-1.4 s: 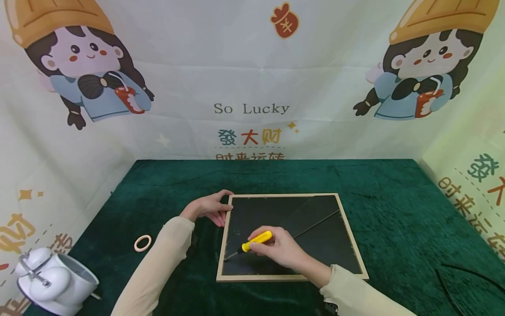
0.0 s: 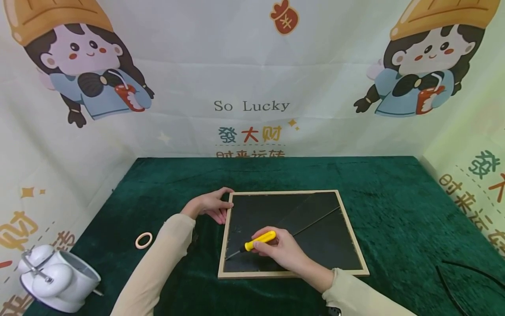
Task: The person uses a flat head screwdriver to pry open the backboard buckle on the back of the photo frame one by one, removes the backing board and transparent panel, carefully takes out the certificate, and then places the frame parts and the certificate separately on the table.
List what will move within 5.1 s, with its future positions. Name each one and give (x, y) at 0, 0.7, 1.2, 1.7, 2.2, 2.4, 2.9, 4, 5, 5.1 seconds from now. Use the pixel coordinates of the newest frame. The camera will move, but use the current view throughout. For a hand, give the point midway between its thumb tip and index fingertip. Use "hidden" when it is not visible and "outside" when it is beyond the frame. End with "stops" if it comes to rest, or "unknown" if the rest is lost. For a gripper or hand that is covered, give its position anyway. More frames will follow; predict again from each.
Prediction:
yellow-handled screwdriver: (253, 243) (312, 209) (356, 225) (347, 217) (350, 233) (347, 254) (342, 229) (316, 185) (301, 203) (298, 215)
wooden photo frame with black backing: (293, 231) (293, 231) (290, 232) (287, 233) (282, 234) (283, 234) (283, 233) (286, 225) stops
left hand: (230, 196) (230, 196) (231, 196) (224, 201) (228, 197) (231, 195) (225, 211) (239, 228) (242, 200) (243, 200)
right hand: (247, 236) (305, 202) (345, 215) (338, 210) (338, 221) (336, 241) (332, 217) (309, 177) (294, 195) (292, 206)

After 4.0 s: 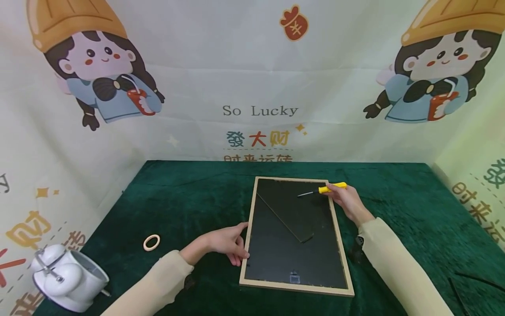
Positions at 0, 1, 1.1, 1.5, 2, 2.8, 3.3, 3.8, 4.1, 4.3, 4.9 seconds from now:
yellow-handled screwdriver: (324, 190) (308, 208) (306, 220) (302, 246) (292, 258) (280, 260) (277, 258) (273, 256) (270, 249) (276, 250) (262, 246)
left hand: (246, 232) (249, 204) stops
right hand: (317, 182) (301, 200) (299, 211) (293, 235) (284, 247) (272, 250) (270, 249) (263, 249) (260, 243) (267, 240) (249, 244)

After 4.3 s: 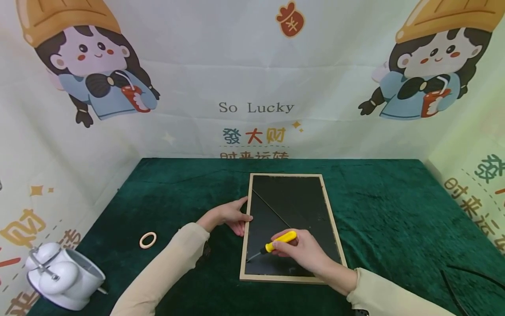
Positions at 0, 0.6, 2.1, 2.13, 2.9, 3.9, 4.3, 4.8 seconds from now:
yellow-handled screwdriver: (273, 246) (259, 242) (254, 229) (256, 226) (337, 211) (329, 207) (355, 230) (369, 258)
left hand: (245, 203) (245, 203) (245, 203) (245, 203) (245, 206) (237, 204) (234, 185) (236, 184)
right hand: (264, 236) (246, 241) (243, 230) (246, 227) (327, 200) (321, 196) (342, 220) (355, 244)

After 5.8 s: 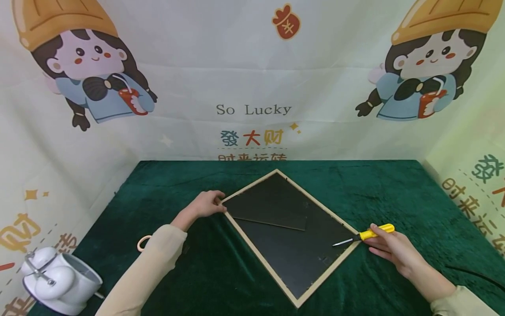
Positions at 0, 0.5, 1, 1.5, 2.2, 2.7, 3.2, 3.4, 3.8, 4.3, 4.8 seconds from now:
yellow-handled screwdriver: (366, 234) (359, 221) (349, 208) (342, 200) (342, 210) (342, 216) (344, 221) (345, 217) (328, 209) (288, 232) (268, 250)
wooden photo frame with black backing: (288, 229) (290, 232) (291, 235) (292, 235) (291, 246) (289, 253) (288, 260) (284, 259) stops
left hand: (222, 199) (220, 221) (218, 240) (220, 258) (217, 275) (215, 283) (214, 289) (214, 266) (228, 206) stops
right hand: (354, 223) (347, 210) (339, 199) (333, 192) (333, 200) (333, 205) (334, 210) (335, 206) (318, 198) (281, 222) (264, 238)

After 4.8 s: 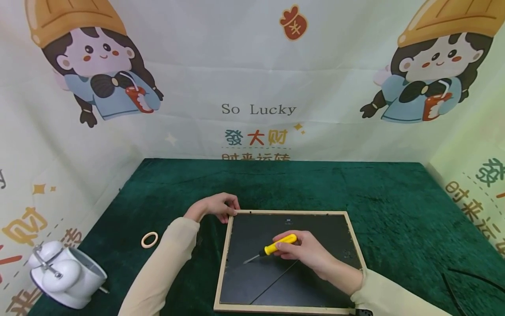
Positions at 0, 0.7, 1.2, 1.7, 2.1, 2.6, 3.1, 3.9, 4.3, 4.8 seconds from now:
yellow-handled screwdriver: (271, 248) (257, 255) (257, 256) (245, 251) (249, 251) (235, 239) (214, 237) (248, 244) (238, 245) (217, 242)
right hand: (267, 237) (254, 243) (254, 245) (238, 245) (243, 243) (224, 239) (209, 238) (241, 235) (227, 243) (212, 241)

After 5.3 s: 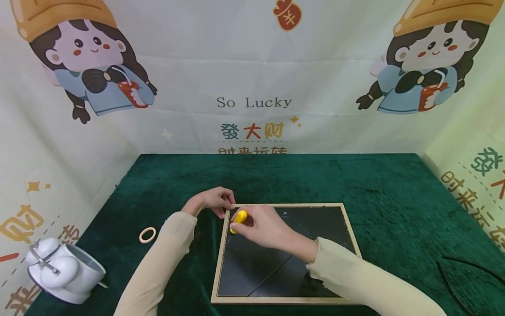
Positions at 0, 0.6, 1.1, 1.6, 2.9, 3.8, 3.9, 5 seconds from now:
yellow-handled screwdriver: (238, 223) (289, 207) (359, 200) (409, 217) (433, 245) stops
right hand: (229, 220) (282, 200) (349, 192) (399, 206) unknown

